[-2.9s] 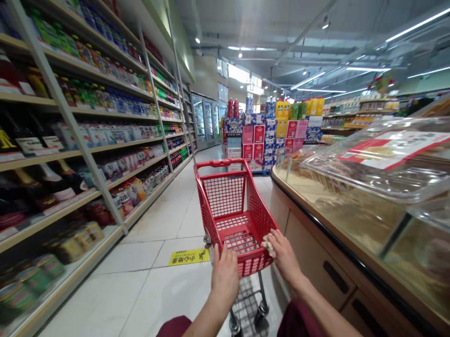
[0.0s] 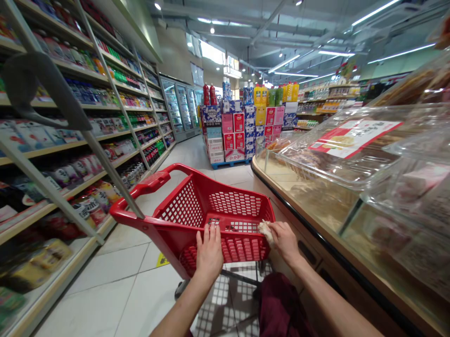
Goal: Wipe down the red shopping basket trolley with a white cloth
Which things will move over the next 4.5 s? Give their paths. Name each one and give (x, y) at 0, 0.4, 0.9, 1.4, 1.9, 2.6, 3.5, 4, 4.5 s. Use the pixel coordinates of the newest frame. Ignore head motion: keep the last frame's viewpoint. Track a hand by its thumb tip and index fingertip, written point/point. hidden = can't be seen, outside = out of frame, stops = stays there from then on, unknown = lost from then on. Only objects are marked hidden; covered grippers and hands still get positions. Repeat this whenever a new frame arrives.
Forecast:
white cloth: (266, 231) (259, 231) (269, 224) (267, 218) (253, 220) (256, 219) (267, 224) (250, 226) (255, 223)
left hand: (217, 247)/(218, 226) (220, 244)/(222, 228) (207, 229)/(204, 229) (213, 230)/(210, 232) (214, 230)/(212, 230) (215, 228)/(213, 230) (212, 229)/(211, 229) (212, 229)/(211, 229) (203, 232)/(205, 223)
right hand: (270, 229)/(266, 226) (267, 240)/(258, 225) (273, 236)/(268, 224) (273, 229)/(266, 216) (260, 231)/(249, 221) (258, 231)/(259, 214) (268, 227)/(265, 219) (260, 228)/(250, 216) (261, 228)/(250, 216)

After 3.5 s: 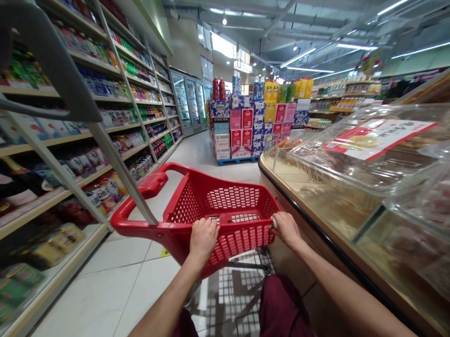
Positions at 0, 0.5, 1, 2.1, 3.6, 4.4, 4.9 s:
white cloth: (273, 224) (255, 225) (261, 222) (245, 222) (240, 218) (210, 222) (215, 219)
left hand: (217, 225)/(217, 225) (217, 225)/(216, 225) (209, 227)/(211, 218) (214, 235)/(215, 214) (190, 234)/(190, 214) (160, 237)/(161, 213) (151, 241)/(154, 217)
right hand: (274, 227)/(271, 219) (265, 228)/(256, 214) (267, 228)/(256, 215) (245, 231)/(240, 215) (254, 221)/(244, 211) (214, 222)/(204, 210) (213, 219)/(206, 213)

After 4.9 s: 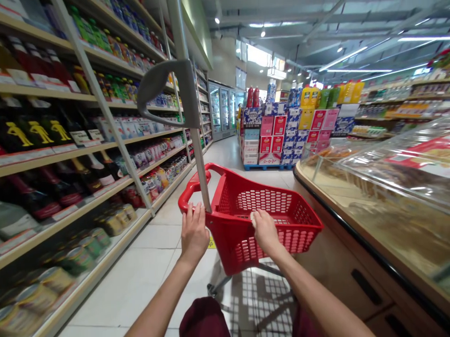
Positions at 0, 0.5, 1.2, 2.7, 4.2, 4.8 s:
white cloth: (253, 219) (218, 224) (200, 180) (212, 216) (292, 235) (310, 225)
left hand: (201, 227)/(204, 207) (198, 228)/(207, 207) (196, 230)/(208, 209) (195, 232)/(208, 209) (240, 234)/(245, 214) (240, 235)/(243, 214)
right hand: (252, 219)/(245, 212) (224, 244)/(215, 237) (206, 194)/(195, 187) (220, 233)/(211, 225) (297, 244)/(289, 232) (316, 242)/(313, 225)

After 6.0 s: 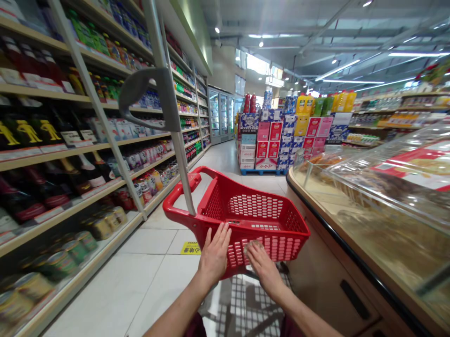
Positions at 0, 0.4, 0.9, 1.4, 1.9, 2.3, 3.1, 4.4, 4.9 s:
white cloth: (247, 249) (227, 240) (203, 223) (235, 220) (270, 226) (282, 228) (266, 230) (278, 231) (263, 230)
left hand: (223, 249)/(230, 228) (204, 262)/(212, 241) (183, 260)/(191, 237) (205, 237)/(212, 215) (228, 239)/(231, 220) (235, 243)/(237, 223) (234, 244)/(236, 223) (236, 246)/(238, 225) (237, 248)/(239, 226)
right hand: (252, 252)/(244, 243) (230, 249)/(220, 240) (207, 244)/(199, 234) (241, 227)/(234, 216) (270, 229)/(261, 218) (287, 235)/(278, 222) (279, 238)/(268, 224) (275, 233)/(267, 224) (274, 234)/(266, 224)

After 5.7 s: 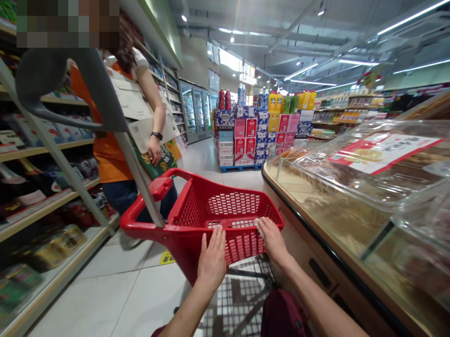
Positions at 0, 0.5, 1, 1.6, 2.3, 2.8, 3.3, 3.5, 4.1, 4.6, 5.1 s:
white cloth: (259, 226) (270, 229) (245, 228) (226, 229) (200, 232) (210, 226) (221, 225) (234, 224) (249, 224) (278, 223) (251, 223)
left hand: (222, 253)/(224, 232) (222, 255)/(224, 232) (220, 254)/(222, 232) (206, 253)/(208, 231) (169, 253)/(171, 228) (166, 246)/(167, 220) (195, 246)/(199, 223) (200, 247)/(205, 224) (215, 249)/(217, 226) (225, 248)/(226, 227) (225, 250)/(227, 228)
right hand: (268, 233)/(259, 221) (273, 232)/(267, 222) (257, 237)/(246, 224) (236, 237)/(227, 224) (203, 235)/(194, 225) (207, 229)/(202, 223) (228, 232)/(222, 222) (239, 231)/(232, 222) (260, 231)/(252, 221) (277, 231)/(268, 219) (257, 231)/(249, 220)

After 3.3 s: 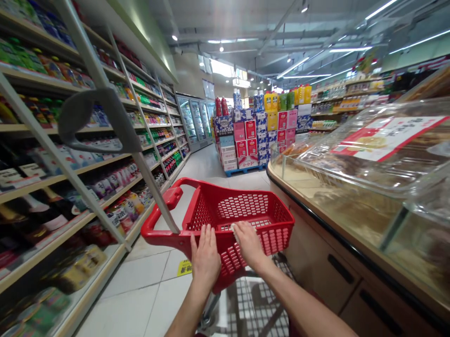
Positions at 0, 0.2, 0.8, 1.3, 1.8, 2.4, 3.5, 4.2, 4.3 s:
white cloth: (234, 229) (247, 226) (262, 225) (290, 220) (263, 224) (266, 224) (179, 235) (225, 229) (215, 232)
left hand: (212, 252)/(213, 229) (217, 253)/(218, 230) (231, 253)/(230, 231) (241, 251)/(239, 230) (241, 253)/(240, 231) (225, 252)/(224, 230) (167, 256)/(171, 232) (188, 256)/(190, 232) (197, 255)/(201, 232)
right hand: (242, 235)/(235, 226) (253, 233)/(244, 224) (274, 230)/(264, 221) (291, 229)/(280, 218) (270, 231)/(261, 221) (267, 230)/(258, 221) (185, 245)/(179, 234) (229, 236)/(222, 227) (226, 239)/(219, 228)

